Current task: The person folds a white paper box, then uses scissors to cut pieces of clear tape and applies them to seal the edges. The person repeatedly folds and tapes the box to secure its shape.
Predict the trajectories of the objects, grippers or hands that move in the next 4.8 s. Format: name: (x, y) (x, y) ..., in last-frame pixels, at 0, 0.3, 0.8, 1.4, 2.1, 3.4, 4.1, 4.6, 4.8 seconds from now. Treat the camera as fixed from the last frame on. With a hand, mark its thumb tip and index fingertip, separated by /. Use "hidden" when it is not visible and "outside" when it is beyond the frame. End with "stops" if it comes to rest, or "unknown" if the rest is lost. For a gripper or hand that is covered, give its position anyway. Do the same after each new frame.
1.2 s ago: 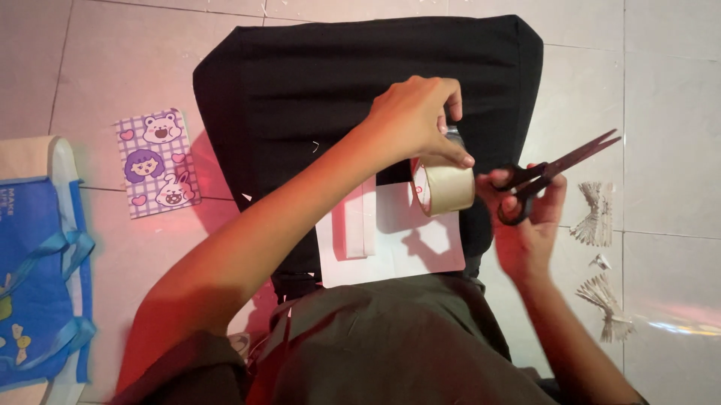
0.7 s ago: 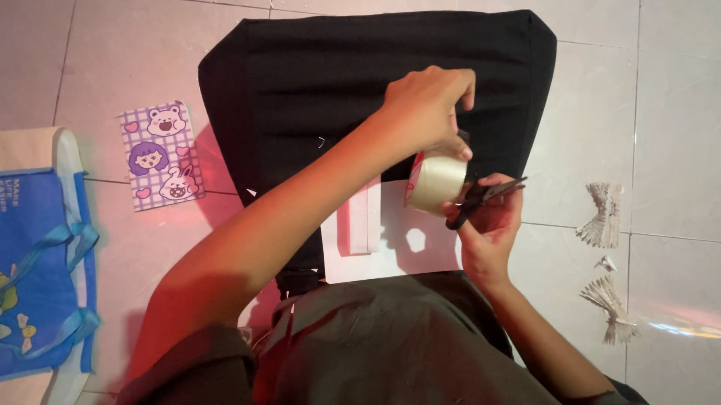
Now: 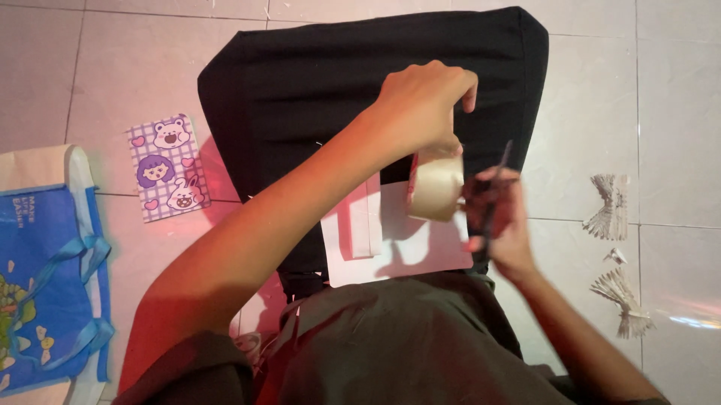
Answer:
black-handled scissors: (492, 202) (517, 190) (520, 187) (496, 184) (466, 185) (503, 162) (495, 170) (492, 169) (485, 168)
left hand: (449, 154)/(457, 109) (452, 173)/(457, 125) (445, 161)/(456, 121) (440, 168)/(442, 123) (443, 158)/(449, 110) (433, 150)/(443, 146) (431, 160)/(439, 153) (445, 160)/(449, 150) (448, 156)/(449, 149)
right hand: (469, 247)/(486, 181) (497, 233)/(498, 178) (526, 237)/(524, 189) (447, 216)/(469, 172) (431, 217)/(449, 178) (526, 197)/(516, 160) (524, 213)/(524, 166) (508, 213)/(499, 144) (501, 211)/(498, 145)

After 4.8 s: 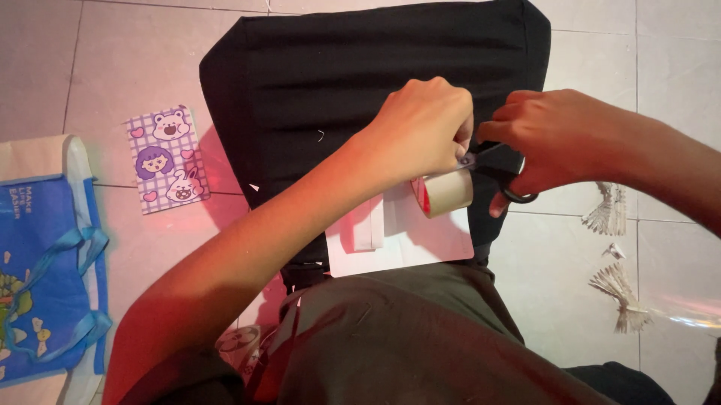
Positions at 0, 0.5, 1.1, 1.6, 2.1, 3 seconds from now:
roll of clear tape: (443, 191) (437, 193) (434, 225) (448, 235) stops
black-handled scissors: (487, 165) (479, 180) (472, 190) (439, 123) (467, 142) (467, 142)
folded white paper box: (368, 223) (368, 223) (368, 223) (368, 223) (354, 197) hidden
cut piece of clear tape: hidden (494, 111) (414, 158) (321, 109) (327, 133) outside
left hand: (450, 153)/(451, 145) (483, 103)/(487, 98) (426, 242)/(411, 153) (339, 139)/(308, 109) (365, 168)/(318, 126) outside
right hand: (501, 209)/(500, 143) (510, 202)/(496, 177) (494, 216)/(465, 170) (485, 137)/(418, 91) (372, 184)/(380, 166) outside

